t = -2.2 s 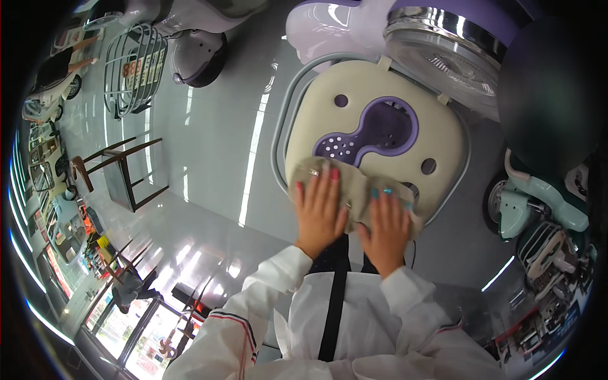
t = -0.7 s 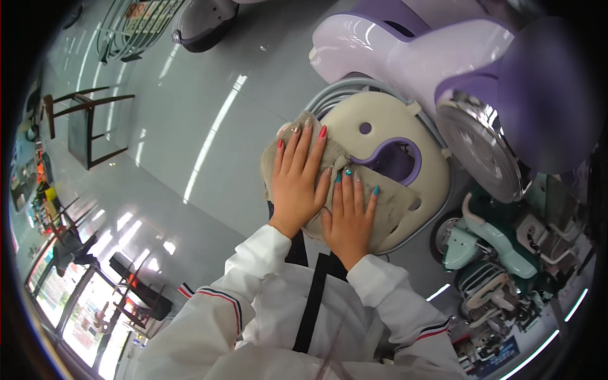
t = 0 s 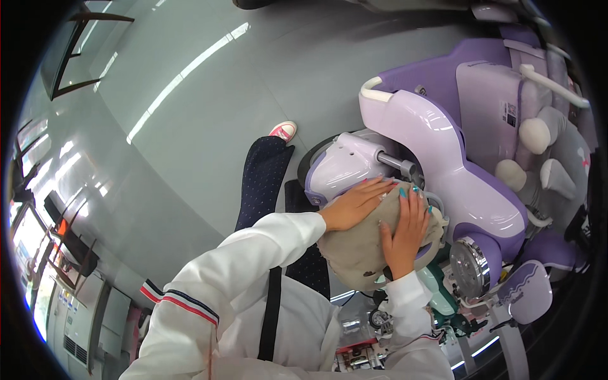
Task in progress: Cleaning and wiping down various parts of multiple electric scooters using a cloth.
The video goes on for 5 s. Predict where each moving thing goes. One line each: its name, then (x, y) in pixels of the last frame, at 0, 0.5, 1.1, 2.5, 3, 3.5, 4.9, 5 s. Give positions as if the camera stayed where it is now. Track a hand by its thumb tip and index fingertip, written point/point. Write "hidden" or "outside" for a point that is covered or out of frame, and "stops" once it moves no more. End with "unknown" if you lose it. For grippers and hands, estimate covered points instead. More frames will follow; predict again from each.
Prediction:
gray-beige cleaning cloth: (371, 233) (361, 234) (358, 229) (369, 218) (385, 219) (367, 227) (378, 221) (366, 226)
left hand: (378, 200)/(389, 185) (365, 228)/(374, 192) (358, 221)/(369, 190) (376, 205)/(379, 185) (396, 209)/(397, 185) (371, 220)/(372, 197) (379, 207)/(386, 189) (361, 217)/(369, 198)
right hand: (378, 222)/(400, 195) (370, 223)/(393, 199) (347, 247)/(363, 222) (361, 231)/(389, 209) (385, 223)/(414, 198) (366, 231)/(393, 202) (363, 228)/(394, 208) (347, 236)/(377, 217)

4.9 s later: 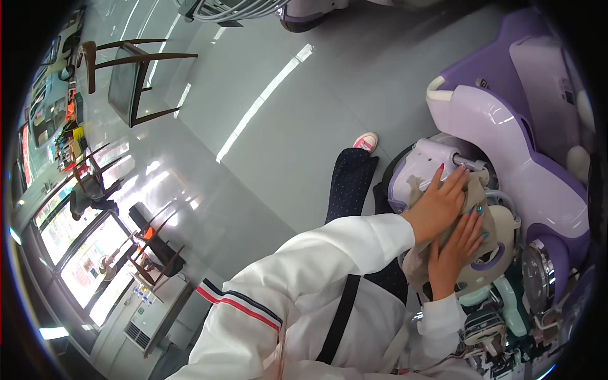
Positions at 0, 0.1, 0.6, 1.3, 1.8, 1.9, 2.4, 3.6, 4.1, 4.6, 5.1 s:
gray-beige cleaning cloth: (448, 225) (438, 230) (438, 226) (429, 220) (417, 233) (417, 232) (467, 222) (480, 218) (448, 223) (416, 237) (432, 264)
left hand: (449, 210)/(455, 190) (433, 221)/(440, 201) (435, 219)/(442, 198) (423, 231)/(429, 203) (411, 232)/(422, 207) (408, 237)/(415, 211) (476, 198)/(490, 183) (482, 209)/(496, 201) (435, 227)/(445, 204) (397, 252)/(399, 234) (417, 299)/(436, 276)
right hand: (434, 232)/(464, 210) (420, 241)/(449, 221) (425, 239)/(456, 214) (410, 247)/(432, 221) (403, 254)/(425, 229) (397, 260)/(416, 235) (462, 219)/(495, 201) (457, 223)/(497, 217) (427, 236)/(468, 207) (393, 262)/(416, 233) (413, 294)/(436, 284)

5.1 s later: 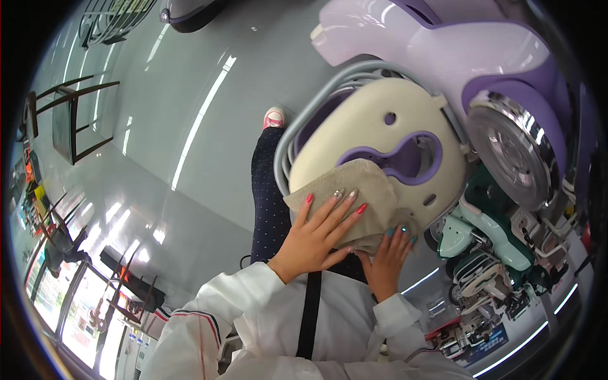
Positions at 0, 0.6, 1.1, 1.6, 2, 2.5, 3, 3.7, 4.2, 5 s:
gray-beige cleaning cloth: (359, 204) (381, 194) (371, 196) (431, 177) (428, 176) (483, 167) (469, 132) (457, 132) (442, 143) (450, 141)
left hand: (350, 252)/(360, 213) (362, 225)/(372, 191) (363, 231)/(382, 199) (414, 196)/(440, 172) (422, 188)/(445, 167) (465, 176)/(480, 154) (450, 142)/(475, 124) (448, 137)/(464, 123) (443, 150)/(455, 140) (437, 148)/(458, 136)
right hand: (355, 252)/(381, 232) (383, 216)/(424, 196) (355, 233)/(385, 217) (428, 192)/(432, 166) (408, 208)/(410, 184) (479, 193)/(488, 176) (453, 150)/(475, 140) (447, 144)/(465, 128) (436, 142)/(441, 134) (443, 149)/(458, 135)

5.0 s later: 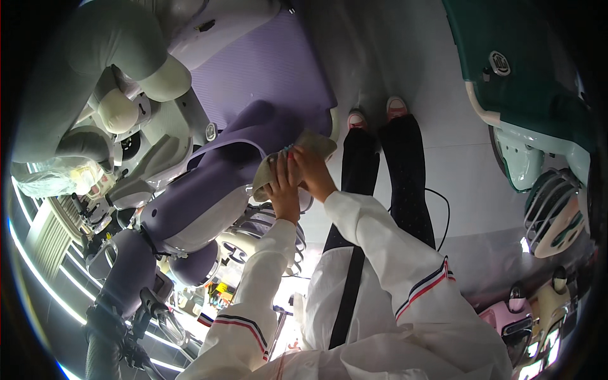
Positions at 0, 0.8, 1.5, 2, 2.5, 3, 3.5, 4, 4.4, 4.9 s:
gray-beige cleaning cloth: (294, 163) (322, 143) (336, 136) (299, 162) (280, 160) (276, 168) (256, 143) (251, 130) (269, 148) (312, 163)
left hand: (293, 179)/(288, 156) (328, 146)/(328, 143) (336, 149)/(337, 141) (303, 177)/(305, 151) (270, 189)/(248, 157) (262, 158)/(259, 146) (238, 145)/(232, 123) (246, 141)/(251, 130) (273, 167)/(278, 144) (296, 181)/(296, 161)
right hand: (294, 176)/(290, 151) (324, 146)/(323, 143) (326, 142)/(326, 135) (302, 196)/(302, 161) (271, 201)/(257, 167) (273, 142)/(269, 139) (247, 148)/(239, 129) (257, 145)/(258, 144) (283, 170)/(284, 166) (321, 193)/(321, 173)

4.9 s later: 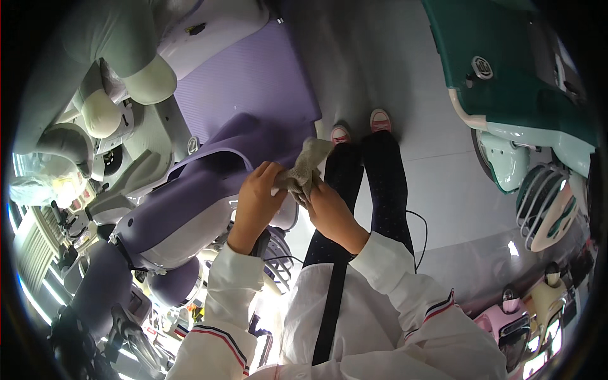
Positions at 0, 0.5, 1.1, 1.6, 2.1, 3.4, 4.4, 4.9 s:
gray-beige cleaning cloth: (301, 172) (393, 221) (485, 276) (557, 282) (550, 218) (554, 204) (553, 212) (552, 212)
left hand: (286, 191)/(285, 169) (391, 238)/(397, 220) (475, 285)/(484, 285) (550, 283)/(553, 288) (535, 237)/(545, 236) (546, 210)/(557, 192) (548, 232)/(559, 215) (542, 232)/(553, 212)
right hand: (311, 204)/(310, 183) (396, 217)/(396, 203) (476, 286)/(483, 280) (551, 294)/(554, 300) (539, 258)/(547, 253) (551, 216)/(558, 200) (543, 230)/(550, 218) (544, 231)/(554, 218)

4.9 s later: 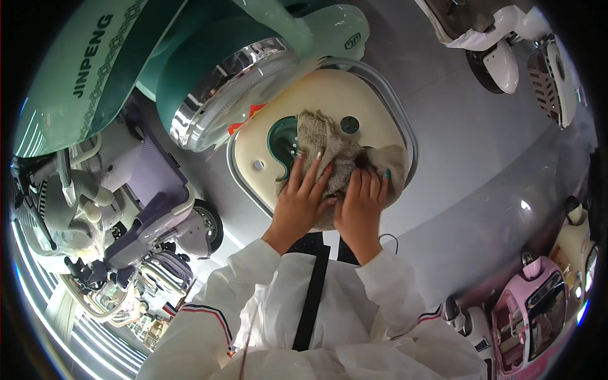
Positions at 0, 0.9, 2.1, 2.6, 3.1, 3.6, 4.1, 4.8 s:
gray-beige cleaning cloth: (337, 166) (337, 175) (342, 185) (337, 185) (304, 187) (287, 186) (263, 166) (262, 159)
left hand: (333, 201)/(330, 166) (324, 205)/(300, 163) (335, 218)/(337, 190) (333, 227)/(328, 191) (294, 225)/(273, 198) (269, 216)/(259, 185) (275, 170)/(267, 139) (279, 170)/(273, 141)
right hand: (339, 198)/(355, 171) (341, 189)/(350, 164) (351, 210)/(357, 186) (342, 206)/(348, 183) (287, 218)/(281, 195) (274, 210)/(270, 182) (278, 167)/(285, 145) (286, 168)/(289, 156)

